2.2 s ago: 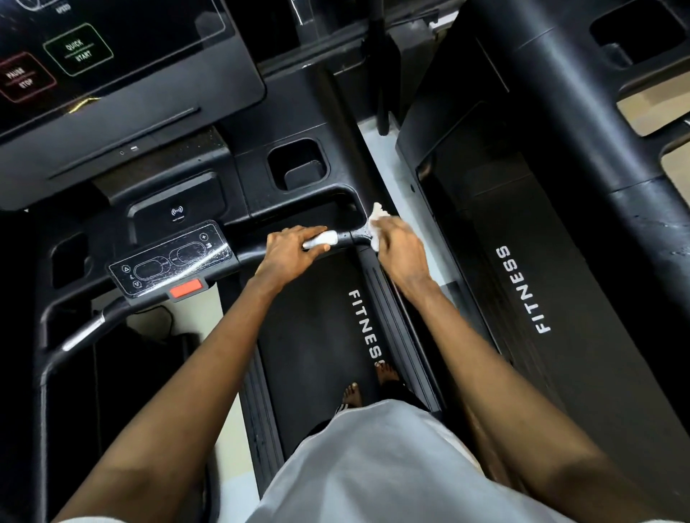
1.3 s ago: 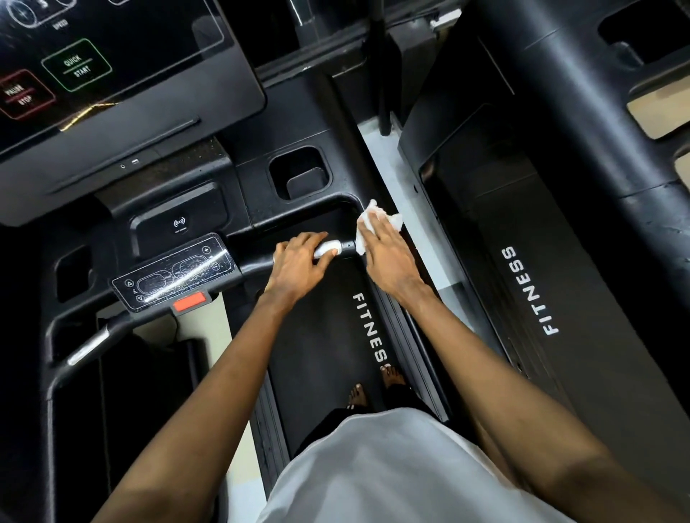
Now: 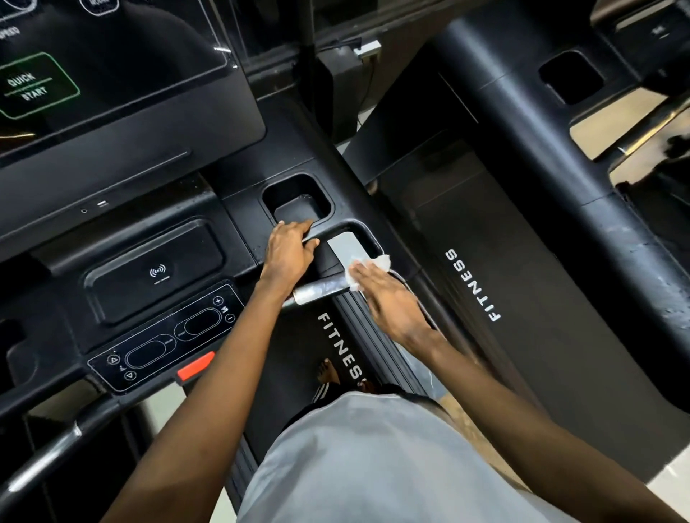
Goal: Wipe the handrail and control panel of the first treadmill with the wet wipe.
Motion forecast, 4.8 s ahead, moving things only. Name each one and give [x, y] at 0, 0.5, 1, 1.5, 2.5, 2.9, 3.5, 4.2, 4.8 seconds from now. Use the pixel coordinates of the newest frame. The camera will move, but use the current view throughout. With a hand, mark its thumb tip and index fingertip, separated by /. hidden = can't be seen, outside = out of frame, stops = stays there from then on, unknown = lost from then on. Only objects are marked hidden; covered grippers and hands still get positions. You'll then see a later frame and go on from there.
white wet wipe: [368, 270] [369, 266] [365, 269] [327, 289] [364, 271] [349, 278] [244, 328] [181, 335] [179, 340]
left hand: [316, 242]/[307, 220] [309, 291]/[305, 277] [282, 314]/[279, 291] [270, 319]/[238, 285] [246, 334]/[202, 287] [237, 341]/[195, 293] [192, 364]/[134, 320] [145, 396]/[73, 356] [136, 401]/[98, 371]
right hand: [367, 289]/[353, 267] [368, 281]/[359, 260] [360, 285]/[352, 264] [332, 297]/[320, 277] [370, 281]/[363, 269] [355, 288]/[350, 278] [248, 327]/[245, 321] [171, 385]/[178, 333] [188, 346]/[182, 331]

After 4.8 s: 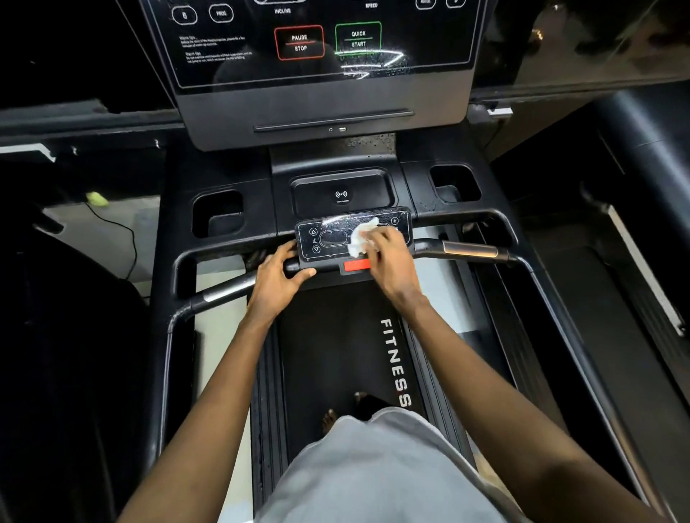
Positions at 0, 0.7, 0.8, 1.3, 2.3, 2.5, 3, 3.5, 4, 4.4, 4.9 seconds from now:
white wet wipe: [362, 236] [381, 225] [358, 231] [378, 222] [393, 219] [384, 234] [401, 248] [329, 224] [284, 263] [236, 278] [181, 301]
left hand: [313, 270]/[294, 240] [302, 275]/[291, 256] [298, 276]/[289, 255] [286, 280]/[274, 259] [272, 279]/[272, 257] [272, 279]/[272, 257] [272, 279]/[271, 257] [247, 291]/[252, 265] [221, 303]/[225, 276] [178, 332]/[154, 308] [179, 350]/[143, 331]
right hand: [369, 242]/[364, 232] [382, 231]/[379, 226] [364, 237]/[359, 231] [379, 231]/[376, 227] [396, 229]/[398, 226] [377, 246]/[380, 243] [404, 258]/[403, 253] [324, 234]/[326, 228] [291, 270]/[285, 266] [241, 289]/[240, 279] [183, 306]/[182, 301]

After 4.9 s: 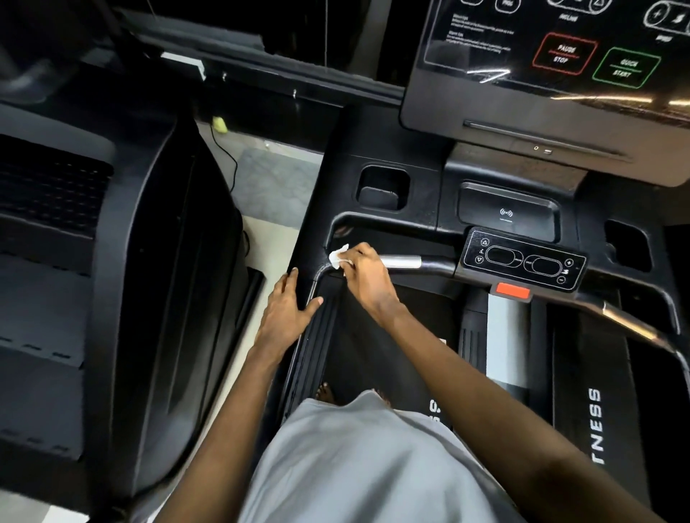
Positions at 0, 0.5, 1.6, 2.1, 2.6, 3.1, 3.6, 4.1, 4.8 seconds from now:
white wet wipe: [339, 257] [308, 265] [314, 232] [337, 211] [391, 211] [351, 193] [340, 173] [384, 154] [408, 186]
left hand: [320, 300]/[292, 269] [314, 320]/[279, 291] [314, 283]/[289, 265] [323, 256]/[299, 241] [335, 224]/[325, 208] [338, 220]/[318, 208] [337, 217]/[313, 203] [346, 211]/[329, 188] [357, 213]/[348, 187]
right hand: [341, 263]/[337, 258] [317, 270]/[308, 266] [323, 244]/[315, 239] [357, 226]/[339, 214] [407, 239]/[389, 203] [358, 197]/[349, 196] [352, 182]/[338, 180] [390, 167]/[381, 159] [414, 194]/[404, 195]

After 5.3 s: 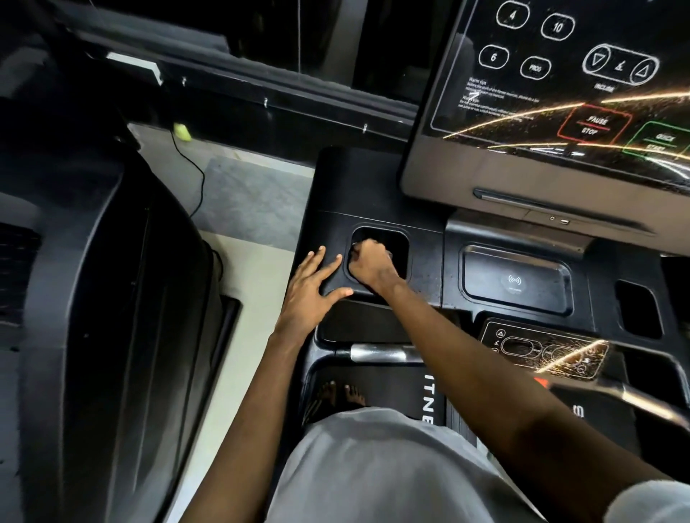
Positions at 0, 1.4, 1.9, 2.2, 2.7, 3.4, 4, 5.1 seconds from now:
white wet wipe: [355, 249] [411, 279] [409, 288] [459, 259] [469, 282] [503, 297] [453, 258] [542, 282]
left hand: [350, 289]/[337, 257] [356, 294]/[363, 266] [388, 301]/[388, 278] [406, 301]/[402, 268] [430, 304]/[419, 268] [449, 304]/[423, 263] [454, 302]/[425, 262] [538, 324]/[535, 314]
right hand: [356, 261]/[356, 263] [424, 293]/[417, 295] [436, 293]/[425, 288] [474, 270]/[469, 262] [477, 292]/[474, 290] [518, 298]/[508, 296] [473, 276]/[455, 255] [545, 298]/[535, 280]

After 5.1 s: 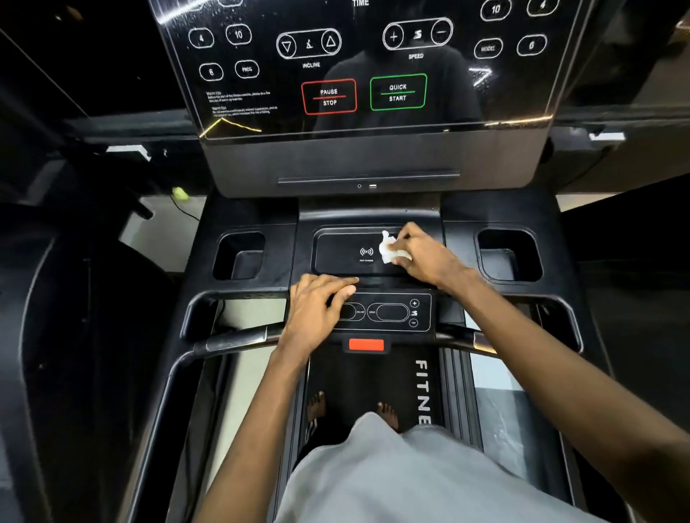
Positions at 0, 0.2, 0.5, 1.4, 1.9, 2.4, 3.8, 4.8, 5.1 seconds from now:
white wet wipe: [390, 248] [362, 258] [410, 242] [450, 271] [445, 237] [440, 226] [540, 276] [495, 250] [485, 271]
left hand: [350, 286]/[357, 278] [358, 290]/[358, 278] [394, 297]/[388, 277] [417, 295]/[420, 279] [423, 294]/[430, 276] [428, 291]/[424, 279] [470, 286]/[472, 255] [475, 286]/[468, 251] [472, 287]/[466, 252]
right hand: [394, 262]/[386, 247] [373, 263]/[362, 252] [421, 253]/[417, 250] [470, 305]/[456, 273] [433, 266]/[448, 240] [435, 253]/[447, 228] [534, 302]/[545, 275] [508, 253]/[506, 251] [496, 274]/[488, 276]

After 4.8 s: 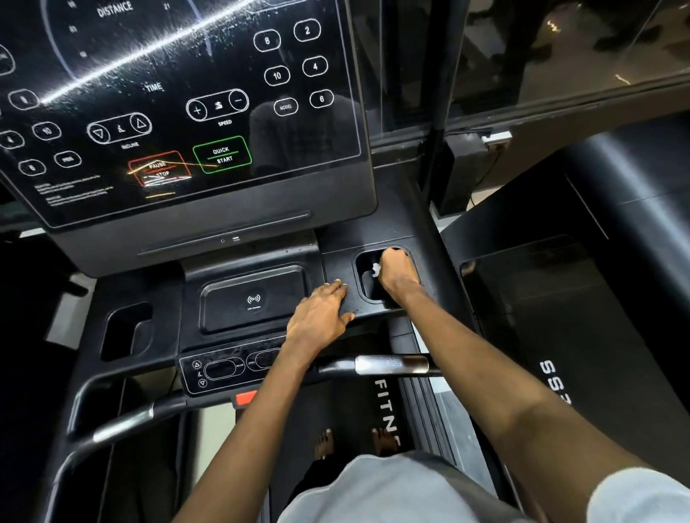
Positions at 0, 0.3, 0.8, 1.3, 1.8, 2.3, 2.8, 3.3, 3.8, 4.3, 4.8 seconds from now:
white wet wipe: [376, 270] [370, 292] [383, 294] [416, 289] [344, 294] [286, 255] [301, 251] [316, 302] [315, 311] [244, 213] [205, 217]
left hand: [352, 311]/[343, 278] [351, 312]/[343, 279] [351, 311]/[343, 279] [351, 311]/[343, 279] [312, 318]/[299, 307] [286, 335]/[277, 318] [286, 336]/[280, 318] [284, 338]/[279, 318] [286, 338]/[277, 320] [133, 268]/[131, 257] [61, 242]/[22, 223]
right hand: [386, 270]/[387, 268] [380, 292]/[374, 295] [399, 288]/[391, 291] [423, 293]/[421, 288] [350, 299]/[342, 297] [293, 267]/[287, 255] [309, 260]/[306, 256] [329, 310]/[321, 306] [327, 313]/[318, 311] [261, 224]/[253, 215] [213, 227]/[209, 225]

